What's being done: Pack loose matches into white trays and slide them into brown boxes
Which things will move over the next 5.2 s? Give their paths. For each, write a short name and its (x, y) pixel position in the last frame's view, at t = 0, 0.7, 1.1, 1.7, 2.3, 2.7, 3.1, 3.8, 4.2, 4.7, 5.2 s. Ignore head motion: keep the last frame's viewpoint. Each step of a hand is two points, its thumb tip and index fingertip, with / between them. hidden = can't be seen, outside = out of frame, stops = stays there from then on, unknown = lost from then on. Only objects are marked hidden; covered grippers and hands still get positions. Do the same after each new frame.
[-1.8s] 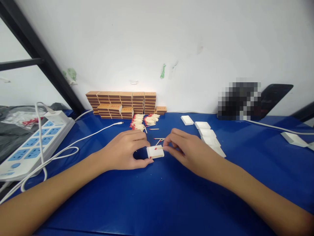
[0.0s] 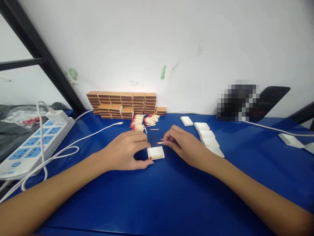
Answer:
white matchbox tray: (156, 153) (156, 155) (156, 157) (153, 150) (151, 146) (151, 150) (152, 150) (151, 149) (147, 140) (150, 145) (150, 145)
left hand: (153, 161)/(150, 151) (152, 162)/(151, 152) (151, 165)/(149, 155) (149, 157)/(147, 148) (148, 153)/(143, 146) (148, 157)/(145, 149) (147, 157)/(145, 148) (148, 156)/(145, 147) (145, 147)/(141, 140) (147, 151)/(143, 144) (147, 152)/(144, 143)
right hand: (165, 142)/(165, 144) (165, 144)/(162, 144) (166, 141)/(167, 143) (156, 130)/(158, 131) (152, 138)/(154, 141) (148, 132)/(150, 133) (159, 129)/(156, 128) (154, 128)/(154, 130) (153, 131)/(155, 134) (155, 126)/(154, 127) (155, 127)/(153, 127)

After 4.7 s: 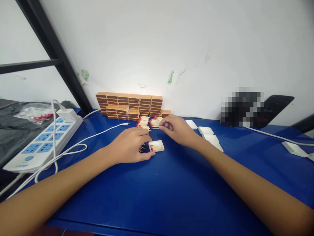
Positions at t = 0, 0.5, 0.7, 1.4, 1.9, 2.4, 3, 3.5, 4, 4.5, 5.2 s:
white matchbox tray: (156, 146) (157, 146) (157, 146) (156, 144) (154, 140) (156, 145) stops
right hand: (161, 127)/(160, 129) (161, 129)/(159, 128) (162, 129)/(160, 130) (162, 130)/(161, 132) (160, 132)/(162, 135) (162, 128)/(158, 127) (161, 131)/(162, 134) (158, 131)/(158, 130) (159, 128)/(161, 129) (159, 127)/(160, 129) (159, 127)/(157, 128)

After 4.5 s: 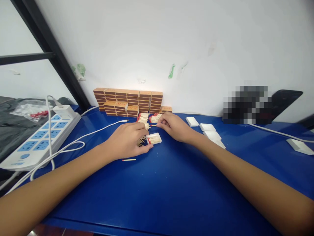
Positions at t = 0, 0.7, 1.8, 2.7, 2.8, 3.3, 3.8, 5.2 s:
right hand: (158, 124)/(160, 126) (158, 124)/(157, 125) (159, 127)/(160, 128) (157, 127)/(153, 124) (157, 127)/(153, 124) (158, 127)/(159, 128) (154, 128)/(154, 131) (154, 131)/(156, 133)

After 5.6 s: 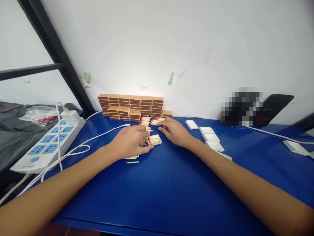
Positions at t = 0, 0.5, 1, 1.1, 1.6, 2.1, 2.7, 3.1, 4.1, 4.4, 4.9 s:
right hand: (160, 128)/(156, 127) (160, 128)/(158, 128) (161, 129)/(162, 130) (162, 129)/(163, 131) (163, 130)/(164, 132) (157, 137)/(159, 139) (159, 134)/(160, 136) (160, 131)/(162, 132) (161, 128)/(160, 128) (162, 129)/(162, 131) (157, 129)/(157, 130)

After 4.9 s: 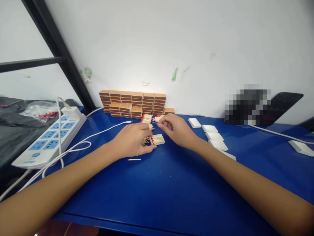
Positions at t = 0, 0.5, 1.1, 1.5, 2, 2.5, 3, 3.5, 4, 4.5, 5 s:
red-tipped match: hidden hidden hidden (157, 126) (160, 128) (159, 129) (159, 132) hidden hidden hidden hidden
red-tipped match: hidden hidden hidden hidden hidden hidden hidden hidden hidden (158, 127) (164, 127)
right hand: (160, 126)/(159, 128) (161, 125)/(162, 126) (163, 124)/(164, 125) (161, 126)/(162, 127) (164, 127)/(166, 129) (164, 127)/(165, 129) (165, 130)/(166, 132) (164, 134)/(165, 137) (163, 126)/(163, 127) (162, 126)/(164, 127) (170, 126)/(171, 128)

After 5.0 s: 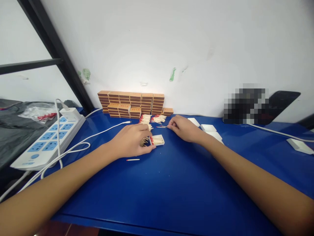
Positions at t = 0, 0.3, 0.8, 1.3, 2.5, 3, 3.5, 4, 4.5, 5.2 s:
right hand: (169, 125)/(170, 128) (166, 127)/(167, 129) (166, 126)/(167, 128) (160, 134)/(162, 136) (169, 130)/(170, 132) (164, 134)/(166, 137) (163, 132)/(165, 133) (163, 130)/(166, 130) (166, 128)/(165, 129) (162, 130)/(164, 131)

